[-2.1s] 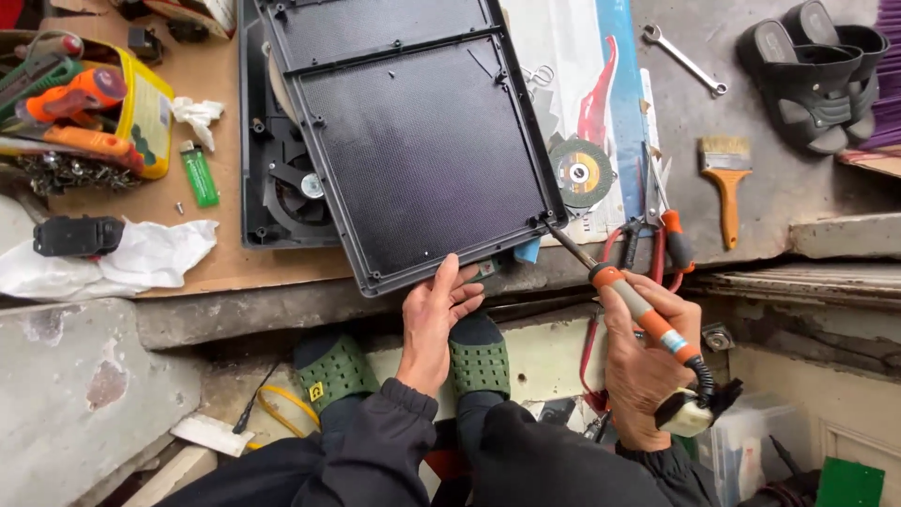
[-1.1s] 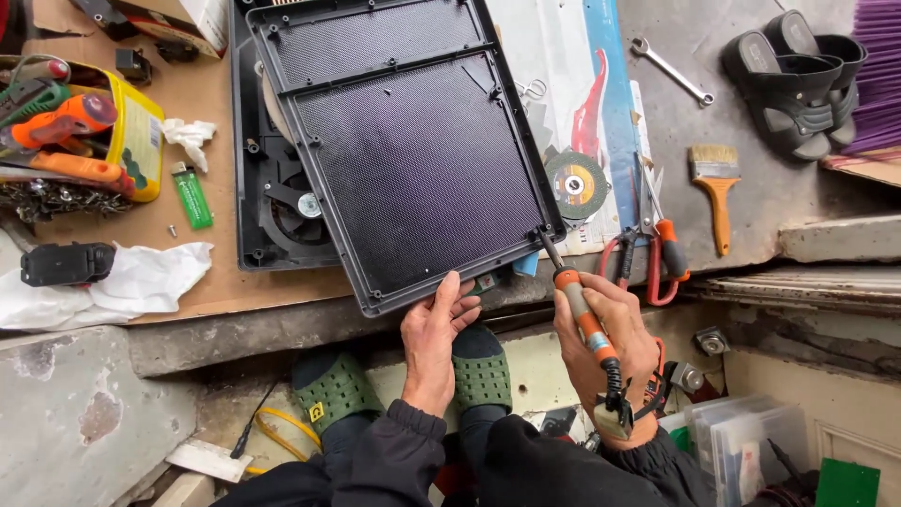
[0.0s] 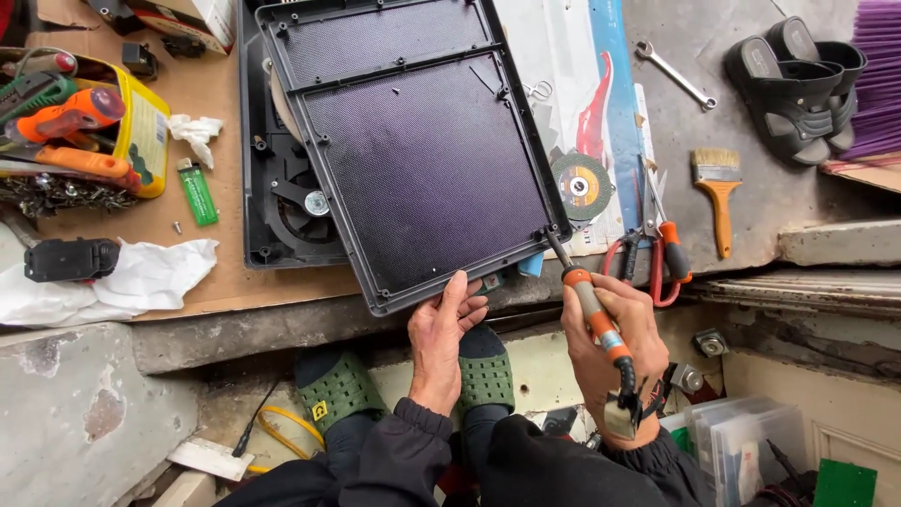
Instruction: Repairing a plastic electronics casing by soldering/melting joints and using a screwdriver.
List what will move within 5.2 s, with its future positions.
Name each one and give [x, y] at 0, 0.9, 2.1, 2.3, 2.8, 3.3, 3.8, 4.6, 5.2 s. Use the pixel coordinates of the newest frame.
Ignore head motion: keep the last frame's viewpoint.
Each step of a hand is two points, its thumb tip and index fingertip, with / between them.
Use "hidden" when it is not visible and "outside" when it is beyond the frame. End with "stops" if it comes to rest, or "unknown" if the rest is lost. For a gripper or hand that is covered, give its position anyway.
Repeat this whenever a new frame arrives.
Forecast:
black plastic casing panel: [411, 144] [408, 146] [410, 147] [411, 147] [412, 148] [419, 144] [423, 146] [423, 158] [425, 144]
orange and grey soldering iron: [587, 300] [610, 296] [626, 296] [630, 297] [635, 296] [647, 295] [659, 304] [627, 251] [522, 236]
left hand: [461, 281]/[469, 274] [460, 282]/[470, 277] [461, 282]/[471, 277] [461, 283]/[469, 277] [461, 283]/[467, 274] [449, 284]/[457, 287] [451, 284]/[460, 289] [362, 288]/[362, 283] [376, 292]/[386, 277]
right hand: [566, 300]/[595, 302] [591, 298]/[613, 283] [613, 308]/[625, 288] [616, 307]/[631, 289] [621, 305]/[638, 289] [634, 311]/[636, 281] [648, 318]/[659, 296] [622, 248]/[635, 242] [515, 232]/[513, 233]

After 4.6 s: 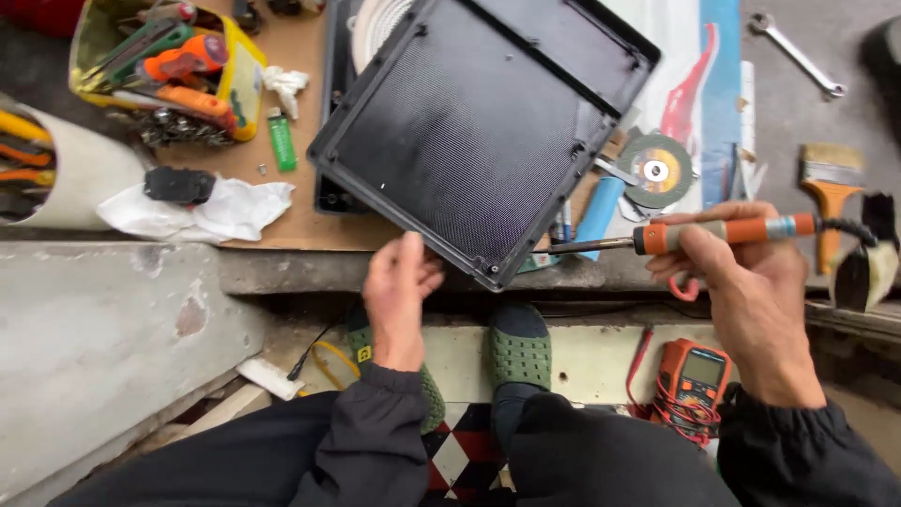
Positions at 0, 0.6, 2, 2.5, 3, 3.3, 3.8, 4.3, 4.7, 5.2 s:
black plastic casing panel: [486, 120] [490, 105] [478, 116] [478, 117] [474, 115] [471, 118] [470, 117] [469, 118] [471, 117] [474, 103]
orange and grey soldering iron: [690, 234] [574, 206] [560, 221] [554, 222] [553, 223] [560, 224] [553, 227] [562, 226] [562, 227] [576, 226]
left hand: [411, 240]/[413, 238] [423, 245]/[436, 235] [416, 248]/[429, 235] [416, 248]/[429, 236] [416, 250]/[429, 236] [414, 249]/[427, 237] [415, 248]/[427, 237] [414, 248]/[427, 237] [414, 249]/[426, 236] [425, 248]/[434, 239]
right hand: [684, 230]/[700, 225] [567, 200]/[565, 202] [565, 215]/[574, 205] [555, 218]/[563, 209] [556, 218]/[564, 211] [564, 218]/[567, 204] [559, 221]/[559, 214] [570, 220]/[575, 208] [570, 221]/[574, 212] [564, 223]/[557, 216]

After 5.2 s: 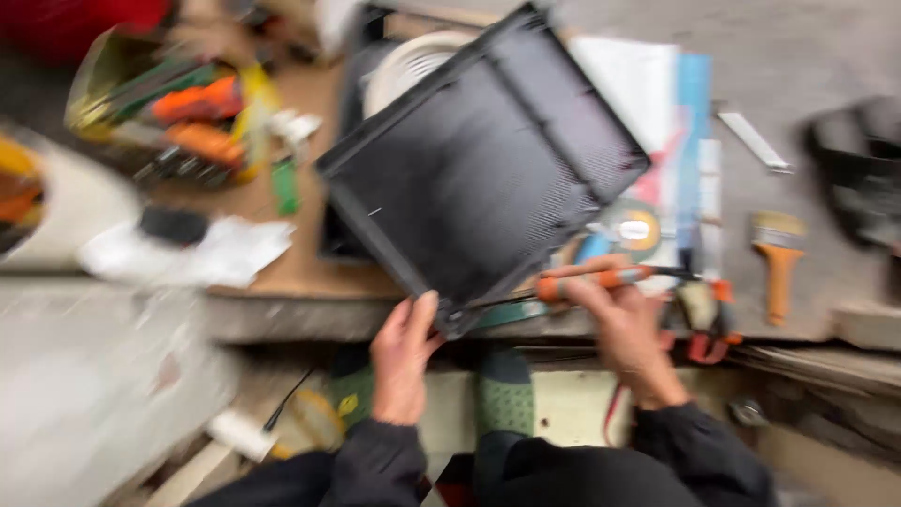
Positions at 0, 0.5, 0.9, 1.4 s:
black plastic casing panel: [481, 166] [490, 177] [487, 175] [502, 175]
orange and grey soldering iron: [574, 284] [643, 307] [811, 245] [831, 152]
left hand: [429, 299]/[436, 289] [440, 299]/[443, 290] [484, 308]/[483, 303] [560, 297]/[542, 311]
right hand: [564, 282]/[556, 274] [647, 299]/[631, 300] [837, 255]/[814, 244] [850, 171]/[817, 169]

